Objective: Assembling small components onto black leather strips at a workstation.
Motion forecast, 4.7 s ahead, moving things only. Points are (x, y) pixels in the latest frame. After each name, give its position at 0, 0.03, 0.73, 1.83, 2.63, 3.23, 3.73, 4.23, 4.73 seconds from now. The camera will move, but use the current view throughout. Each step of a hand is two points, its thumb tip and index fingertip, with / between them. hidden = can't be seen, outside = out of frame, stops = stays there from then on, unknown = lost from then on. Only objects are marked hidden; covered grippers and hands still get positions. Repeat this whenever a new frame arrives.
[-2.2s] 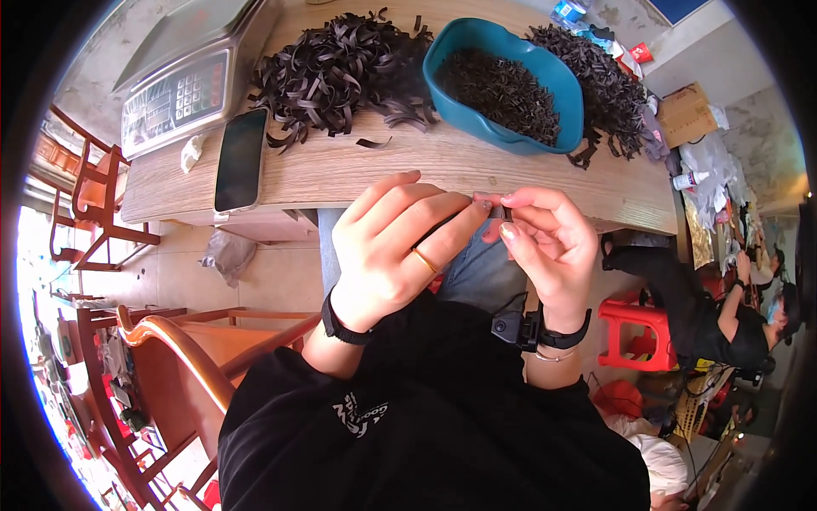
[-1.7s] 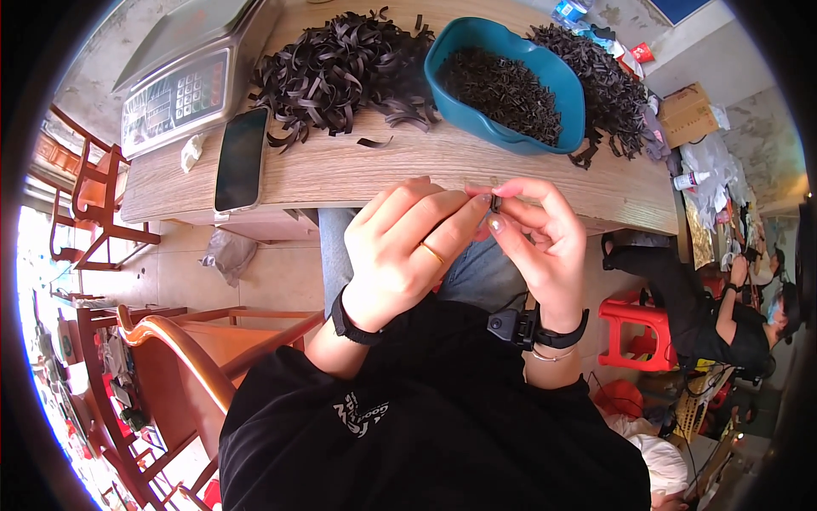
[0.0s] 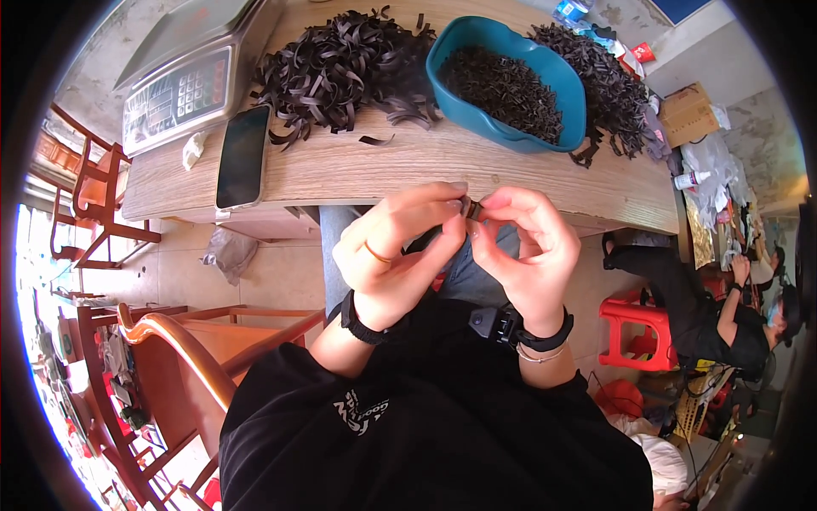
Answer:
black leather strip: (468, 208) (471, 208) (449, 233) (491, 227) (467, 219) (598, 141) hidden hidden hidden
small black buckle: (474, 211) (476, 211) (489, 232) hidden hidden hidden hidden hidden hidden
left hand: (464, 214)/(455, 201) (468, 216)/(459, 203) (465, 244)/(475, 232) (469, 242)/(477, 210) (466, 234)/(472, 192) (386, 156)/(380, 139) (393, 150)/(391, 140) (397, 153)/(403, 142) (385, 161)/(403, 132)
right hand: (469, 229)/(489, 201) (469, 231)/(488, 202) (479, 253)/(497, 217) (507, 233)/(505, 222) (481, 215)/(466, 211) (599, 142)/(593, 145) (511, 124)/(510, 112) (511, 125)/(506, 116) (514, 128)/(503, 120)

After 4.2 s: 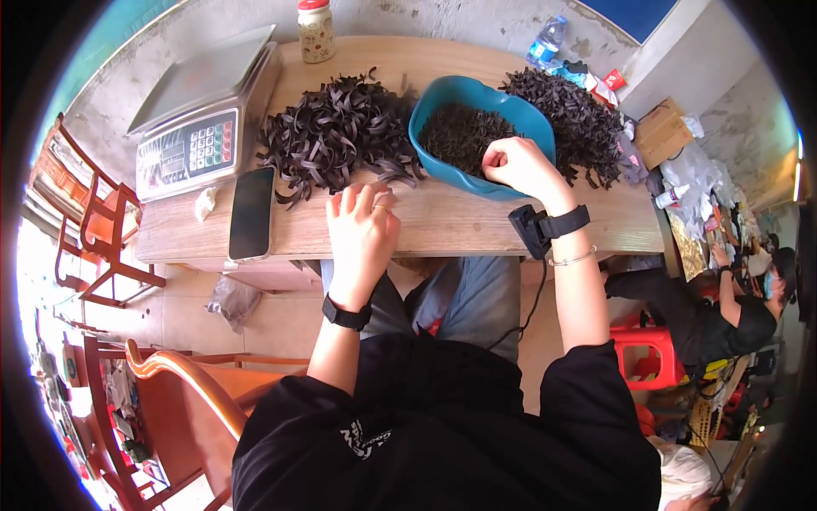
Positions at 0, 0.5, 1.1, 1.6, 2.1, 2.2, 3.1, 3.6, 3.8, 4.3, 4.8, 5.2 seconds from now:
black leather strip: hidden hidden hidden hidden (433, 218) (460, 243) (486, 304) (482, 302) (480, 299) (473, 292) (476, 284) (471, 281)
small black buckle: hidden hidden hidden (499, 130) (501, 232) (507, 258) (501, 298) (498, 300) (494, 296) (484, 290) (491, 281) (482, 277)
left hand: (388, 209)/(393, 199) (378, 217)/(392, 190) (390, 210)/(392, 203) (376, 208)/(380, 209) (413, 230)/(424, 216) (435, 259)/(448, 240) (456, 313)/(472, 305) (450, 308)/(467, 298) (449, 302)/(464, 291) (453, 298)/(459, 287) (448, 303)/(464, 278) (455, 294)/(459, 275)
right hand: (489, 174)/(484, 166) (492, 176)/(482, 170) (470, 161)/(472, 159) (486, 141)/(495, 129) (503, 246)/(501, 227) (509, 271)/(507, 248) (501, 305)/(511, 294) (491, 305)/(503, 300) (486, 306)/(498, 299) (481, 302)/(490, 289) (489, 297)/(509, 271) (477, 294)/(508, 261)

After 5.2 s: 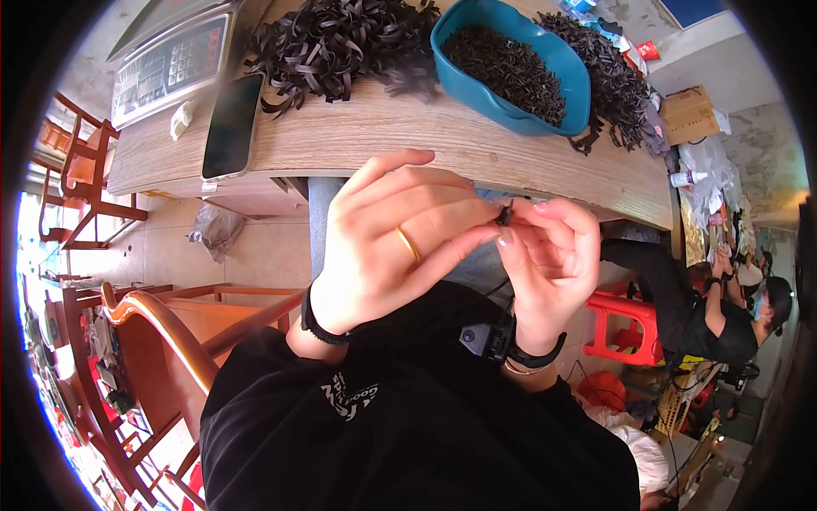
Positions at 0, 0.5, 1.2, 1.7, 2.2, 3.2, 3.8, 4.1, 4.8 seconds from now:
black leather strip: (502, 217) (484, 215) (504, 233) (501, 238) (499, 227) (484, 213) (484, 214) (471, 202) (480, 186)
small black buckle: (507, 215) (488, 222) (512, 236) hidden hidden hidden (489, 220) hidden hidden
left hand: (472, 231)/(482, 207) (463, 214)/(464, 200) (463, 271)/(490, 235) (459, 276)/(483, 243) (474, 241)/(480, 207) (451, 223)/(465, 191) (460, 222)/(469, 183) (457, 216)/(468, 178) (466, 197)/(462, 189)
right hand: (497, 235)/(539, 201) (477, 243)/(524, 204) (497, 251)/(547, 224) (506, 237)/(506, 218) (506, 232)/(512, 222) (493, 214)/(479, 198) (501, 214)/(469, 201) (483, 200)/(470, 190) (487, 193)/(479, 182)

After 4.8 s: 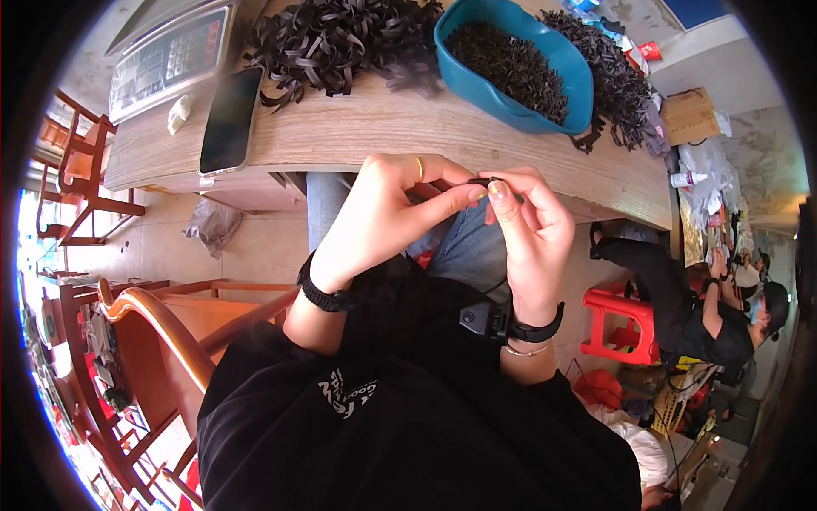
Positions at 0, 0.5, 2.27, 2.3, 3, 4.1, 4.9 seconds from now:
black leather strip: hidden hidden (488, 159) (488, 160) (503, 204) (498, 239) (498, 235)
small black buckle: hidden hidden (495, 173) (496, 173) (518, 206) hidden (499, 238)
left hand: (468, 195)/(465, 186) (421, 111)/(426, 91) (477, 177)/(477, 159) (478, 178)/(478, 161) (478, 202)/(475, 182) (488, 240)/(462, 201) (482, 250)/(494, 226)
right hand: (490, 191)/(482, 180) (608, 136)/(616, 126) (493, 189)/(499, 168) (492, 192)/(499, 170) (506, 219)/(523, 186) (487, 238)/(499, 212) (489, 246)/(507, 212)

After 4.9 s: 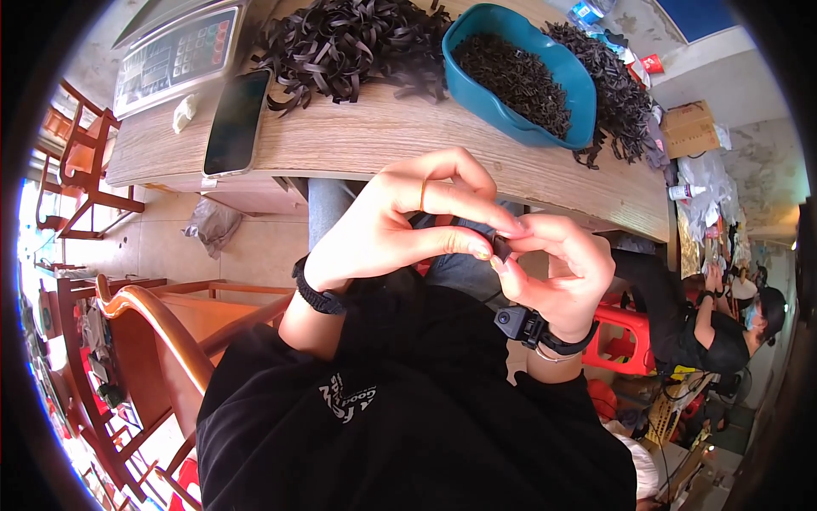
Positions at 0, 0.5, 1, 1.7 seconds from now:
black leather strip: (500, 247) (488, 260) (492, 233) (489, 218)
small black buckle: (502, 249) (499, 238) (497, 226) (495, 230)
left hand: (485, 261)/(497, 238) (480, 264)/(489, 248) (494, 233)/(477, 220) (475, 229)/(463, 226)
right hand: (491, 257)/(510, 224) (486, 257)/(506, 222) (487, 239)/(507, 208) (488, 238)/(509, 213)

